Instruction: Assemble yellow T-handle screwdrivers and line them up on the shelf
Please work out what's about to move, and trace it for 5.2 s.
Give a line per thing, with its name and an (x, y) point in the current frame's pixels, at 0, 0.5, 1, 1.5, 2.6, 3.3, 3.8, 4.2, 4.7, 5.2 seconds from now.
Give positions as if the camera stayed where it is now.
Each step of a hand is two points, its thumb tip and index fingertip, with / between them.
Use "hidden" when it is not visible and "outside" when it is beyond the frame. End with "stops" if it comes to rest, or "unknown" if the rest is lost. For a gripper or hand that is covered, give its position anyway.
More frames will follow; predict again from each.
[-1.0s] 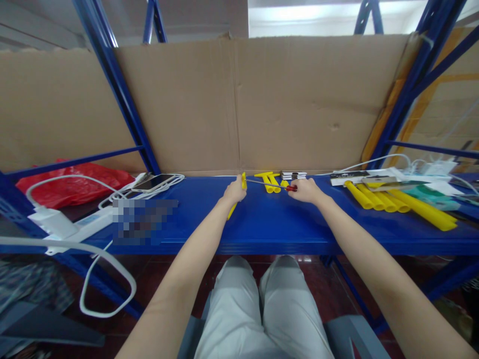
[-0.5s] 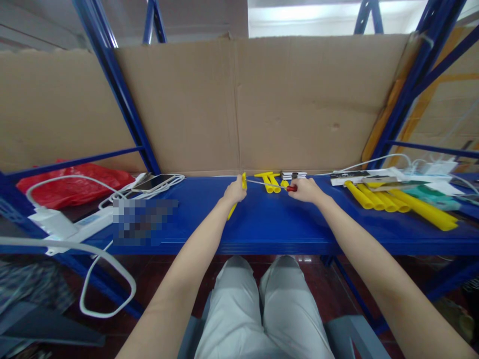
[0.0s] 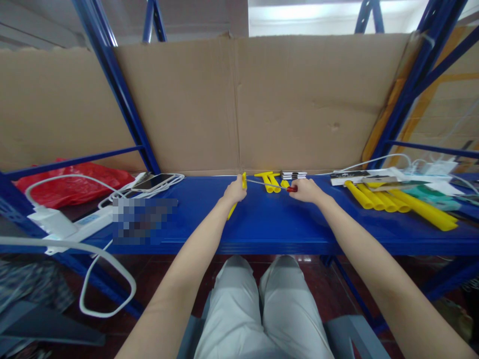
red-handled screwdriver: (289, 188) (289, 188) (289, 189) (289, 188) (289, 189) (289, 192) (291, 196) (287, 197) (293, 198) (293, 198)
right hand: (291, 192)/(292, 193) (291, 191)/(292, 192) (290, 192)/(291, 193) (290, 192)/(291, 193) (290, 193)/(292, 193) (290, 195)/(291, 196) (291, 202)/(289, 200) (279, 201)/(277, 197) (250, 198)/(246, 196) (247, 197)/(245, 197)

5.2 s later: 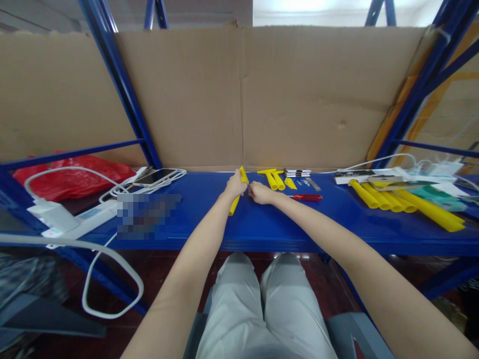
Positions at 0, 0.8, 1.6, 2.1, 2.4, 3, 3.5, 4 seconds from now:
yellow T-handle tool: (239, 192) (238, 192) (247, 192) (285, 183) (296, 185) (292, 183) (240, 183) (245, 187)
left hand: (245, 184)/(243, 175) (244, 183)/(242, 175) (258, 179)/(255, 171) (295, 174)/(296, 173) (303, 177)/(307, 177) (299, 174)/(304, 174) (253, 174)/(251, 163) (261, 187)/(271, 183)

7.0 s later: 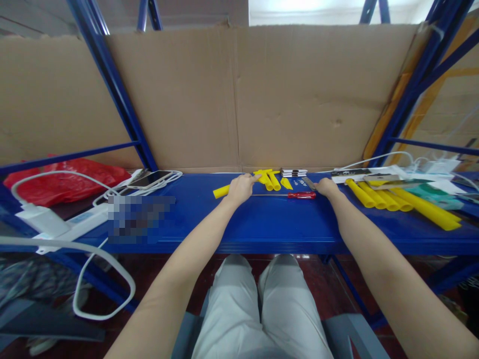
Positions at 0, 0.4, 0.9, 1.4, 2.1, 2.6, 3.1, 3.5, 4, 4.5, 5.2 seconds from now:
yellow T-handle tool: (236, 186) (236, 186) (239, 187) (240, 186) (247, 187) (241, 189) (241, 189) (240, 189) (241, 189) (241, 189) (254, 183)
left hand: (252, 183)/(260, 175) (253, 183)/(261, 176) (256, 186)/(266, 180) (256, 186)/(266, 180) (263, 188)/(278, 179) (256, 187)/(264, 179) (256, 187)/(264, 179) (256, 187)/(264, 179) (256, 188)/(264, 179) (256, 188)/(263, 179) (255, 188)/(258, 173)
right hand: (312, 184)/(318, 185) (307, 185)/(316, 186) (306, 185)/(315, 185) (307, 180)/(315, 179) (285, 178)/(274, 175) (292, 180)/(293, 174) unknown

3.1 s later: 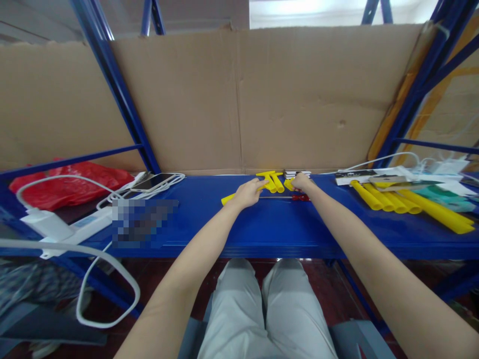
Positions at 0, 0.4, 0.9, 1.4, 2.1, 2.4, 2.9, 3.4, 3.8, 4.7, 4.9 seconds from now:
yellow T-handle tool: (244, 191) (244, 192) (244, 191) (244, 191) (258, 185) (271, 178) (278, 171) (254, 169) (250, 174) (262, 182) (260, 182)
left hand: (259, 190)/(267, 181) (259, 189)/(267, 180) (260, 190)/(268, 181) (260, 190)/(266, 181) (258, 191)/(262, 175) (262, 190)/(264, 174) (267, 181)/(269, 162) (251, 173)/(251, 165) (249, 176)/(250, 170) (258, 190)/(264, 186) (256, 190)/(264, 186)

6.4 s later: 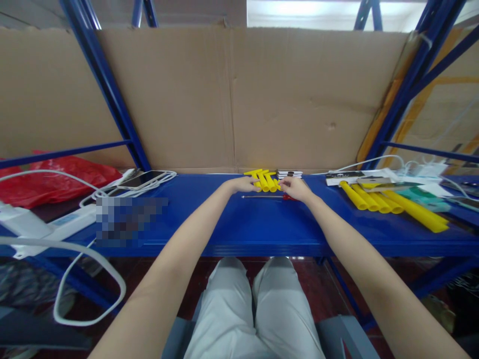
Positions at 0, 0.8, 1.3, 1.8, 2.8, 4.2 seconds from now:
yellow T-handle tool: hidden (381, 188) (383, 188) (381, 186) (262, 173) (263, 193)
black and white packaging card: hidden (395, 186) (397, 187) (390, 181) (268, 167) (251, 173)
left hand: (259, 190)/(263, 185) (234, 174)/(239, 172) (235, 175)/(241, 173) (237, 174)/(242, 173) (256, 180)/(254, 170) (245, 168)/(250, 171)
right hand: (281, 185)/(276, 187) (380, 190)/(389, 196) (390, 199)/(394, 202) (383, 189)/(391, 188) (271, 176)/(271, 174) (264, 177)/(263, 175)

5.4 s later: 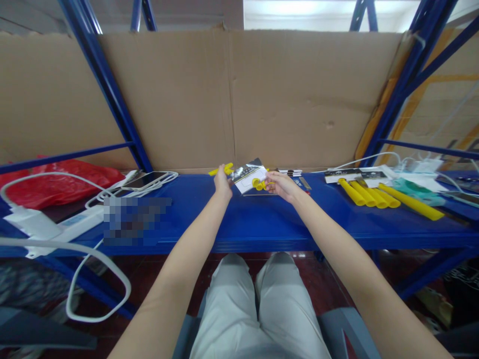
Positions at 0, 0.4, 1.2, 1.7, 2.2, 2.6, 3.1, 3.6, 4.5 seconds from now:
yellow T-handle tool: (239, 178) (231, 181) (232, 184) (235, 185) (239, 188) (241, 188) (241, 188) (240, 193) (233, 198)
black and white packaging card: (250, 177) (255, 181) (296, 156) (293, 163) (288, 167) (288, 166) (291, 163) stops
right hand: (263, 173)/(266, 176) (266, 172)/(269, 176) (308, 153)/(307, 158) (304, 163)/(306, 163) (298, 165)/(298, 163) (293, 169)/(295, 166) (295, 168)/(297, 164) (291, 177)/(289, 179) (286, 198)/(286, 195)

